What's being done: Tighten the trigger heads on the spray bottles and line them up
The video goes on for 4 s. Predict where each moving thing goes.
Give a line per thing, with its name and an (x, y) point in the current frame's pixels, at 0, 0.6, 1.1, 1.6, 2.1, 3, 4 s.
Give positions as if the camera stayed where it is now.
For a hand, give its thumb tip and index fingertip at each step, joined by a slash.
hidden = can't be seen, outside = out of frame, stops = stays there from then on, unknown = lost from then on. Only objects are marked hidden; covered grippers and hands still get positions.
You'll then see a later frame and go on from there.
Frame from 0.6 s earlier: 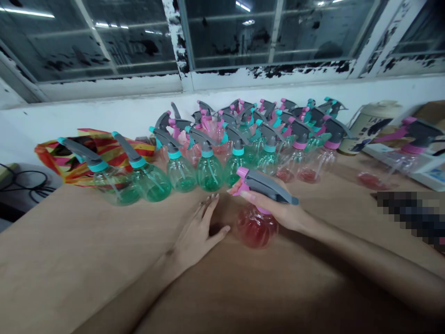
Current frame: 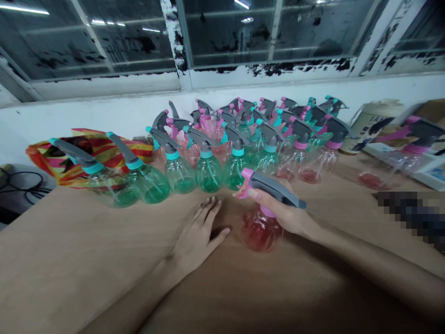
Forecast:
right hand: (247, 194)/(247, 199) (245, 192)/(235, 182) (246, 194)/(236, 188) (248, 193)/(243, 197) (253, 194)/(254, 201) (252, 198)/(246, 193) (251, 195)/(249, 197)

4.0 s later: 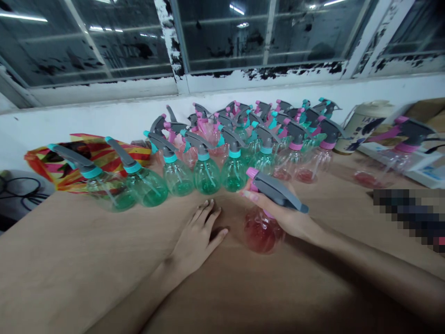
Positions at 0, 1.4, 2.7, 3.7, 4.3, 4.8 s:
right hand: (247, 196)/(246, 198) (248, 198)/(244, 194) (248, 198)/(246, 198) (247, 195)/(248, 198) (249, 205)/(244, 195) unknown

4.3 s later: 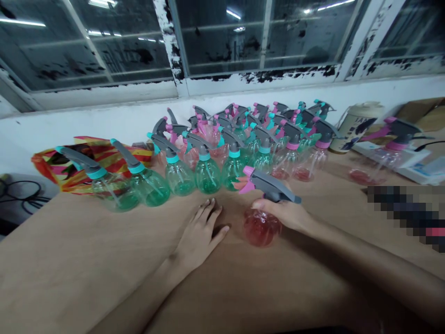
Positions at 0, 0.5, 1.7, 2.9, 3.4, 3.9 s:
pink spray bottle: (264, 216) hidden (346, 166) (340, 157) stops
pink spray bottle: (379, 162) (379, 162) (379, 162) (369, 156) (364, 159) (392, 155)
left hand: (227, 227)/(221, 209) (227, 227)/(221, 208) (211, 218)/(216, 200) unknown

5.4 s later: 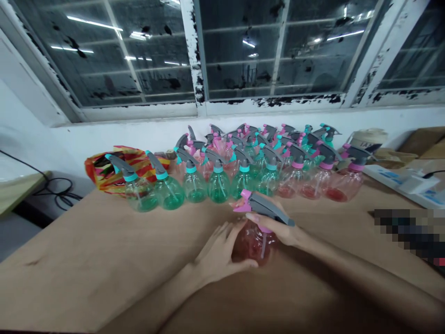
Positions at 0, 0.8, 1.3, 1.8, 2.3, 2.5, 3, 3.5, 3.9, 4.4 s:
pink spray bottle: (256, 237) (257, 224) stops
left hand: (257, 267)/(249, 222) (248, 269)/(245, 227) (246, 265)/(243, 227) (247, 269)/(245, 230) (247, 269)/(245, 230) (248, 267)/(246, 230) stops
right hand: (248, 219)/(239, 212) (246, 209)/(238, 202) (246, 208)/(237, 201) (245, 209)/(240, 205) (246, 210)/(240, 204) (245, 210)/(239, 201) (246, 208)/(239, 205) (247, 205)/(246, 210) (246, 208)/(240, 204) (246, 208)/(240, 206)

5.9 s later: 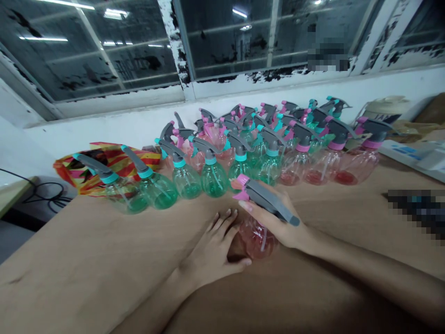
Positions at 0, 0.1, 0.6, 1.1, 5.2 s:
pink spray bottle: (260, 230) (260, 230) (260, 231) (262, 240) (386, 180)
left hand: (251, 265)/(244, 228) (251, 266)/(244, 228) (250, 265)/(243, 228) (249, 266)/(245, 227) (126, 208)/(108, 203)
right hand: (243, 205)/(240, 202) (243, 205)/(241, 204) (242, 204)/(237, 202) (243, 210)/(243, 213) (253, 241)/(248, 227)

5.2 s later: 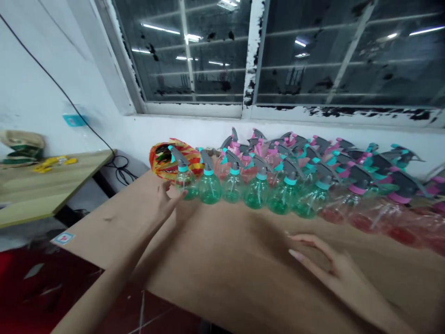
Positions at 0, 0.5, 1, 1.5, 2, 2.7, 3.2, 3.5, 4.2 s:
green spray bottle: (186, 182) (196, 200) (211, 226) (304, 257) (344, 256) (333, 237) stops
right hand: (297, 254)/(292, 241) (263, 273)/(259, 261) (255, 254)/(254, 222) (293, 235)/(289, 214) (330, 229)/(320, 213) (320, 218)/(316, 218) (318, 218)/(309, 202) (317, 218)/(309, 203) (317, 217)/(313, 213)

